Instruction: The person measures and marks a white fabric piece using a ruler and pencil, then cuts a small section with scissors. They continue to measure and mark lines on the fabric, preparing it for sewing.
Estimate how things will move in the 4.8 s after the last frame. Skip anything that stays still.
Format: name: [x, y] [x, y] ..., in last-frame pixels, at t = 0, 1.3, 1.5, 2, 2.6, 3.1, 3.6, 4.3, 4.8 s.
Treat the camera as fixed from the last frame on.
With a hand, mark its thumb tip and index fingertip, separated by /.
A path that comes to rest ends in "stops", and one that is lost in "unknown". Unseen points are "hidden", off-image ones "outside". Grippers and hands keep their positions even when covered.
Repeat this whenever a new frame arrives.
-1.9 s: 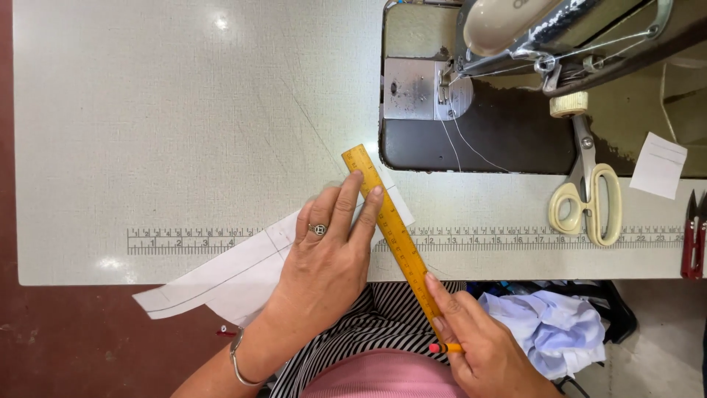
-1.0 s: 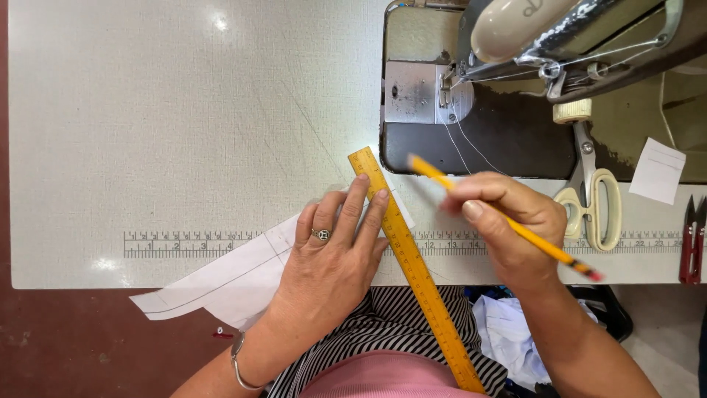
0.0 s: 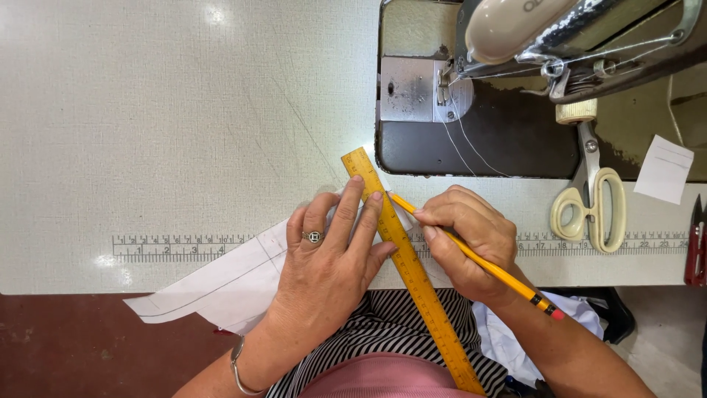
yellow ruler: [412, 273] [418, 272] [418, 273] [419, 253] [408, 232] [365, 250] [340, 230] [417, 174] [417, 174]
yellow pencil with red eraser: [475, 255] [456, 237] [479, 261] [459, 342] [449, 320] [459, 303] [427, 279] [452, 336] [436, 344]
white fabric piece with pencil lines: [261, 264] [261, 264] [261, 264] [265, 273] [265, 263] [311, 245] [310, 238] [296, 274] [278, 280]
left hand: [397, 238]/[374, 197] [400, 235]/[379, 198] [399, 235]/[380, 198] [397, 241]/[380, 195] [324, 294]/[272, 249] [344, 285]/[338, 242] [347, 282]/[344, 238] [318, 309]/[337, 279] [336, 316]/[317, 271]
right hand: [429, 223]/[419, 220] [415, 202]/[408, 202] [430, 223]/[427, 232] [446, 316]/[439, 271] [434, 310]/[434, 253] [435, 291]/[426, 247] [410, 260]/[403, 231] [441, 298]/[429, 275] [441, 315]/[412, 289]

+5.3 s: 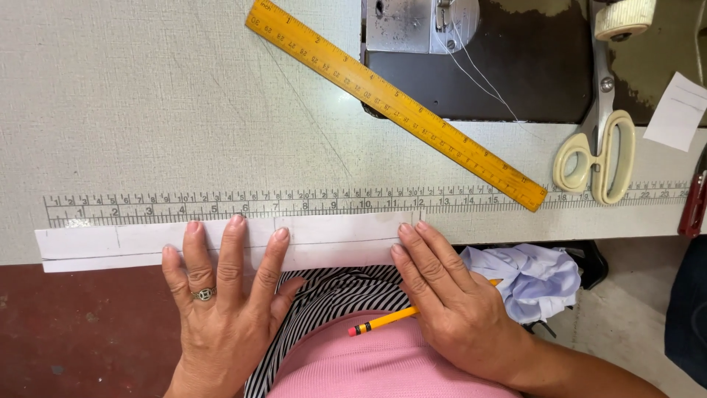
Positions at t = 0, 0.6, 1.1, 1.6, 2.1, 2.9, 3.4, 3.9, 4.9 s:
yellow ruler: [395, 106] [395, 106] [395, 106] [395, 106] [395, 106] [395, 106] [395, 106] [395, 106] [265, 221]
yellow pencil with red eraser: [420, 310] [412, 318] [431, 283] [449, 250] [466, 219] [136, 202] [184, 232] [554, 195] [405, 249]
white fabric piece with pencil lines: [241, 244] [245, 248] [284, 230] [289, 229] [257, 254] [244, 271] [251, 264] [238, 233] [252, 236]
left hand: [306, 280]/[284, 233] [293, 274]/[265, 232] [244, 264]/[187, 226] [259, 261]/[194, 227] [260, 264]/[184, 233] [242, 272]/[169, 242] [252, 272]/[177, 243] [243, 263]/[193, 216] [264, 254]/[195, 216]
right hand: [424, 278]/[393, 250] [403, 283]/[392, 251] [429, 262]/[425, 223] [430, 264]/[432, 227] [504, 213]/[429, 177] [86, 229]/[76, 233] [111, 224]/[81, 208] [498, 159]/[509, 134] [404, 228]/[393, 225]

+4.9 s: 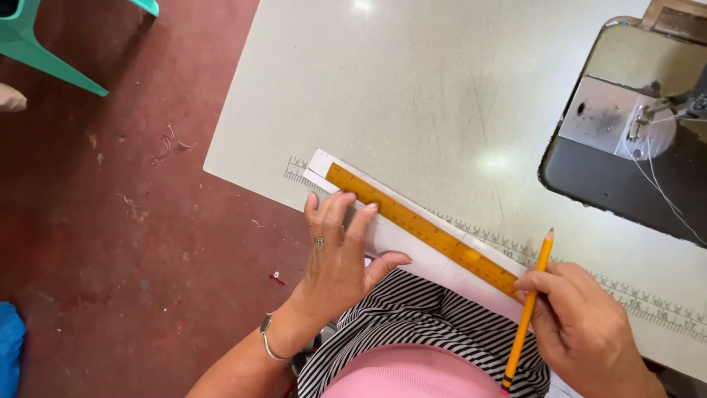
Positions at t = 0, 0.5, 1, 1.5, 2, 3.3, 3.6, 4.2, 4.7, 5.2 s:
yellow ruler: [429, 233] [421, 223] [434, 234] [435, 234] [433, 233] [449, 241] [446, 241] [449, 240] [438, 217] [451, 198]
yellow pencil with red eraser: [528, 310] [519, 298] [635, 385] [632, 383] [635, 383] hidden hidden hidden [559, 297] [554, 304]
white fabric piece with pencil lines: [409, 241] [422, 246] [422, 246] [422, 246] [422, 246] [422, 246] [422, 246] [422, 246] [422, 246] [430, 239]
left hand: [407, 259]/[374, 209] [416, 258]/[384, 201] [407, 263]/[378, 205] [406, 264]/[374, 204] [404, 263]/[373, 204] [415, 265]/[379, 207] [415, 266]/[377, 211] [419, 263]/[378, 211] [378, 263]/[347, 231] [393, 266]/[394, 246]
right hand: [533, 291]/[523, 283] [528, 290]/[518, 283] [582, 339]/[609, 346] [579, 332]/[599, 340] [581, 329]/[604, 338] unknown

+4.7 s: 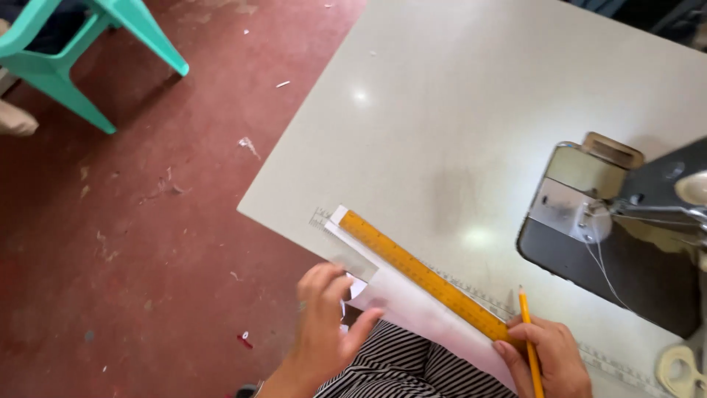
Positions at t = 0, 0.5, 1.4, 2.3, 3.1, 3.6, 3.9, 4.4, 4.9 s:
yellow ruler: [428, 279] [442, 264] [551, 274] [512, 283] [492, 288] [500, 291] stops
yellow pencil with red eraser: [532, 354] [528, 363] outside outside outside outside outside stops
white fabric piece with pencil lines: [414, 296] [420, 297] [353, 190] [369, 208] stops
left hand: [380, 309]/[357, 277] [386, 319]/[387, 301] [424, 148]/[424, 162] [476, 267]/[479, 231] [474, 275]/[496, 253] [456, 267]/[499, 270] stops
right hand: [497, 343]/[508, 336] [499, 338]/[510, 327] [581, 373]/[594, 359] [548, 391]/[555, 374] outside/[528, 385] outside/[534, 389] stops

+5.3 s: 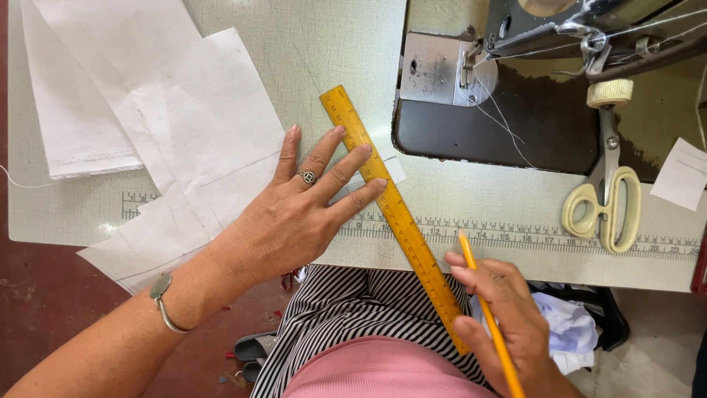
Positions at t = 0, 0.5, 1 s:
yellow pencil with red eraser: [495, 329] [472, 231] [463, 235]
right hand: [457, 314]/[454, 271] [430, 205]/[421, 190] [419, 207]/[410, 191]

